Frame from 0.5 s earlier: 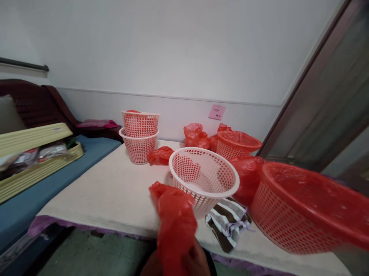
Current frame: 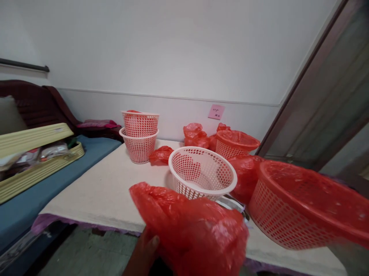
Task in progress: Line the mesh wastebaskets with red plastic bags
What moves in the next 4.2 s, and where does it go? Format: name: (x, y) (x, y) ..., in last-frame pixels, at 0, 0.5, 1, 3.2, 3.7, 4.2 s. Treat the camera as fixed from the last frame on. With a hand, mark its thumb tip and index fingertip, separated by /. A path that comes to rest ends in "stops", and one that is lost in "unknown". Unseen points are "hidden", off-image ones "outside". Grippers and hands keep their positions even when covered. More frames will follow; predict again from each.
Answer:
red plastic bag: (193, 228) (177, 248) (178, 243) hidden (164, 235) (170, 216)
left hand: (157, 230)/(164, 222) (152, 231)/(150, 221) (140, 217)/(140, 215) unknown

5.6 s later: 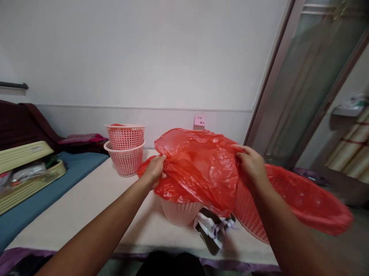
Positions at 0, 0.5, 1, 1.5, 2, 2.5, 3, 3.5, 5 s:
red plastic bag: (197, 169) (196, 157) (180, 174) (184, 181) (177, 200) (166, 217) (167, 221) (162, 210) (167, 202)
white mesh wastebasket: (180, 209) (180, 209) (180, 209) (181, 198) (174, 206) (168, 204) (168, 203) (167, 206) (167, 202)
left hand: (169, 156)/(170, 157) (164, 151)/(167, 151) (156, 177)/(156, 175) (158, 175)/(159, 176) (178, 159)/(178, 155) (189, 172)/(182, 181) (190, 186)/(184, 185) (178, 160)/(175, 163) unknown
right hand: (237, 154)/(231, 146) (227, 150)/(221, 143) (209, 167)/(207, 167) (209, 175)/(212, 176) (204, 178)/(204, 174) (201, 181)/(198, 175) (202, 183)/(199, 175) (197, 181)/(195, 177) (197, 171)/(194, 168)

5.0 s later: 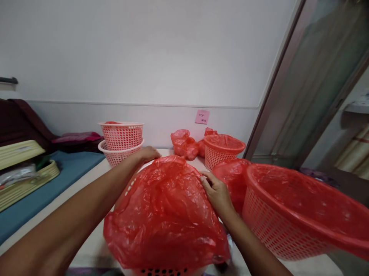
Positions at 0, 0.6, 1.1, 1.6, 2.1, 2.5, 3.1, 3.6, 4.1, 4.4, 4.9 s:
red plastic bag: (166, 215) (168, 216) (168, 212) (175, 198) (181, 189) (180, 187) (182, 186) (177, 187) (174, 189) stops
white mesh wastebasket: (166, 224) (166, 224) (166, 223) (165, 224) (174, 205) (173, 202) (173, 207) stops
right hand: (202, 177)/(198, 174) (201, 177)/(199, 175) (202, 177)/(200, 174) (202, 176)/(199, 174) (203, 168)/(201, 168) (201, 168)/(200, 168) (203, 170)/(201, 171) (206, 174)/(207, 171) (207, 177)/(209, 179) (212, 188)/(213, 187) (215, 198)/(216, 199)

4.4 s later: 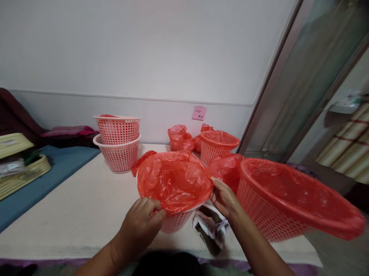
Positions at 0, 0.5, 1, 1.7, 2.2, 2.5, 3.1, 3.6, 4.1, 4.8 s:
left hand: (158, 213)/(164, 216) (157, 212)/(163, 213) (153, 213)/(160, 212) (167, 213)/(173, 215) (143, 202)/(144, 198) (135, 176)/(137, 179) (145, 173)/(138, 176) (141, 177)/(139, 178) (139, 183)/(142, 182) (136, 177)/(136, 175)
right hand: (209, 180)/(209, 179) (212, 189)/(212, 190) (208, 193)/(209, 194) (207, 196)/(208, 194) (221, 192)/(222, 188) (187, 211)/(181, 201) (183, 211)/(178, 204) (184, 212)/(179, 206) stops

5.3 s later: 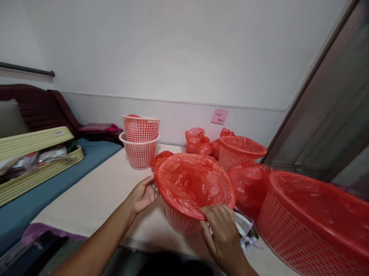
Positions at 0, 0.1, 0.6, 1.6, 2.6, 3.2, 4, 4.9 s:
left hand: (156, 178)/(158, 176) (156, 182)/(158, 178) (157, 187)/(158, 187) (156, 179)/(157, 180) (163, 160)/(156, 163) (170, 163)/(167, 163) (159, 170)/(162, 172) (159, 189)/(160, 184)
right hand: (204, 220)/(199, 211) (203, 220)/(199, 210) (204, 219)/(199, 211) (204, 221)/(201, 212) (200, 217)/(198, 209) (204, 217)/(198, 210) (204, 218)/(199, 212) (230, 218)/(228, 207)

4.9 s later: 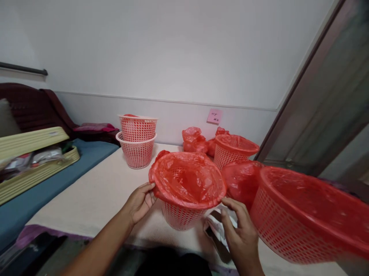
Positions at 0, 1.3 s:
left hand: (157, 186)/(157, 181) (166, 199)/(165, 193)
right hand: (222, 210)/(221, 200) (220, 202)/(222, 204)

